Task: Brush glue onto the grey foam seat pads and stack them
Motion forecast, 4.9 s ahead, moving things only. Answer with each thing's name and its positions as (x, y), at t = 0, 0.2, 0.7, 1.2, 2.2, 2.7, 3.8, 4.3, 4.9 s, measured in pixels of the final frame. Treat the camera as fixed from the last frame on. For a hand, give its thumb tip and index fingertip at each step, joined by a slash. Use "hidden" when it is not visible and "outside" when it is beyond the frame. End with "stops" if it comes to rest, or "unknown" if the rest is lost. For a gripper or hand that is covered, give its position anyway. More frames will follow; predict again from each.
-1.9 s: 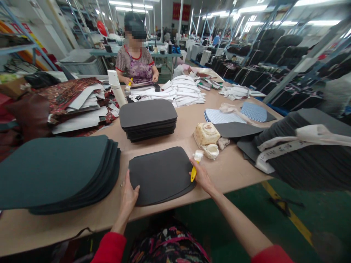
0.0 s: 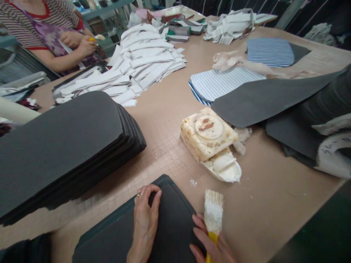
yellow-handled glue brush: (212, 230) (213, 230) (213, 243) (186, 241) (173, 251) (164, 259) (157, 245) (186, 223) hidden
grey foam seat pad: (144, 234) (143, 234) (141, 254) outside (154, 254) outside hidden hidden hidden
dark green leather panel: outside outside outside outside outside outside outside (157, 262) outside
left hand: (159, 191)/(160, 192) (159, 190)/(160, 192) (150, 211)/(153, 191) (146, 259)/(130, 233) outside unknown
right hand: (197, 241)/(192, 230) (196, 241)/(192, 229) (196, 253)/(195, 239) (176, 248)/(169, 235) unknown

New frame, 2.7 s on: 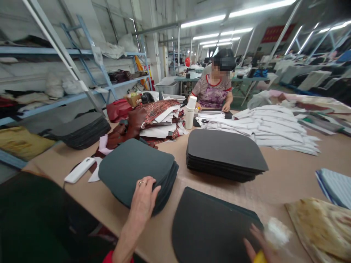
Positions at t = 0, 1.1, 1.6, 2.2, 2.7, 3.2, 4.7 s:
yellow-handled glue brush: (269, 245) (256, 235) (283, 253) (287, 163) (195, 134) (212, 118) (224, 151)
dark green leather panel: (134, 168) (219, 244) (223, 244) (212, 252) stops
left hand: (156, 184)/(156, 182) (205, 250)/(210, 228) (198, 237)/(197, 216) (227, 171)/(226, 155) (221, 164)/(221, 154) (221, 163)/(222, 154) (196, 134)/(195, 131)
right hand: (248, 240)/(251, 225) (248, 238)/(249, 215) (272, 251)/(270, 233) (270, 155)/(256, 150) (191, 135)/(188, 136) (207, 118)/(208, 121) (216, 148)/(213, 147)

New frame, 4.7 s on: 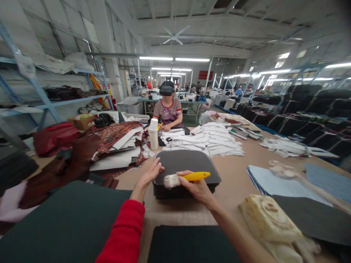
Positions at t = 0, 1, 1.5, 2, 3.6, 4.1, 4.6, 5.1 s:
yellow-handled glue brush: (186, 178) (256, 181) (270, 187) hidden hidden outside outside outside
grey foam seat pad: (186, 166) (183, 159) (204, 165) hidden outside outside outside outside
left hand: (160, 162)/(159, 158) (178, 172)/(180, 173) (191, 167)/(189, 155) outside/(156, 223) outside outside outside outside
right hand: (179, 177)/(177, 175) (244, 177)/(239, 168) (245, 176)/(245, 167) unknown

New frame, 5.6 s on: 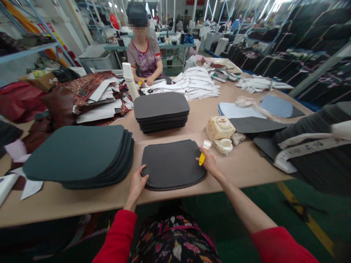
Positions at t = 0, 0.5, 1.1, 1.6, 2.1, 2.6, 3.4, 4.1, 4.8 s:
yellow-handled glue brush: (204, 153) (203, 154) (203, 154) (200, 157) (200, 158) (200, 158) (200, 158) (201, 159) (195, 157)
left hand: (148, 175)/(146, 165) (147, 177)/(150, 168) (147, 175)/(149, 167) (146, 178)/(149, 169) (146, 179)/(149, 170) (139, 179)/(138, 170) (172, 164)/(172, 154) (172, 163)/(174, 152) (149, 160)/(146, 153)
right hand: (197, 158)/(198, 148) (197, 158)/(198, 148) (198, 158)/(198, 147) (199, 159)/(195, 152) (197, 160)/(194, 154) (196, 159)/(194, 155) unknown

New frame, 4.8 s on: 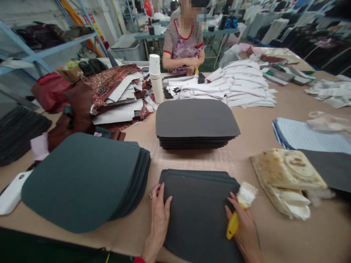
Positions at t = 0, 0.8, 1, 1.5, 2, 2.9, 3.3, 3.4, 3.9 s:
yellow-handled glue brush: (239, 212) (240, 212) (239, 212) (231, 205) (231, 204) (226, 218) (229, 221) (233, 218) (263, 234)
grey foam seat pad: (200, 218) (197, 212) (195, 211) (197, 216) (197, 216) (197, 216) hidden hidden hidden
dark green leather panel: (81, 180) (81, 180) (81, 180) (81, 180) (81, 180) (51, 201) (196, 221) (199, 217) (204, 220)
left hand: (167, 196)/(165, 184) (161, 193)/(162, 186) (160, 192)/(163, 185) (179, 199)/(183, 183) (132, 199)/(123, 183) (92, 221)/(99, 222) (208, 226)/(212, 222) (203, 229)/(203, 212) (184, 230)/(188, 213)
right hand: (226, 209)/(228, 199) (224, 211)/(228, 202) (224, 210)/(227, 202) (220, 203)/(221, 194) (221, 203)/(221, 194) (213, 220)/(214, 199) (215, 223)/(222, 199) (215, 217)/(223, 197) (249, 231)/(253, 211)

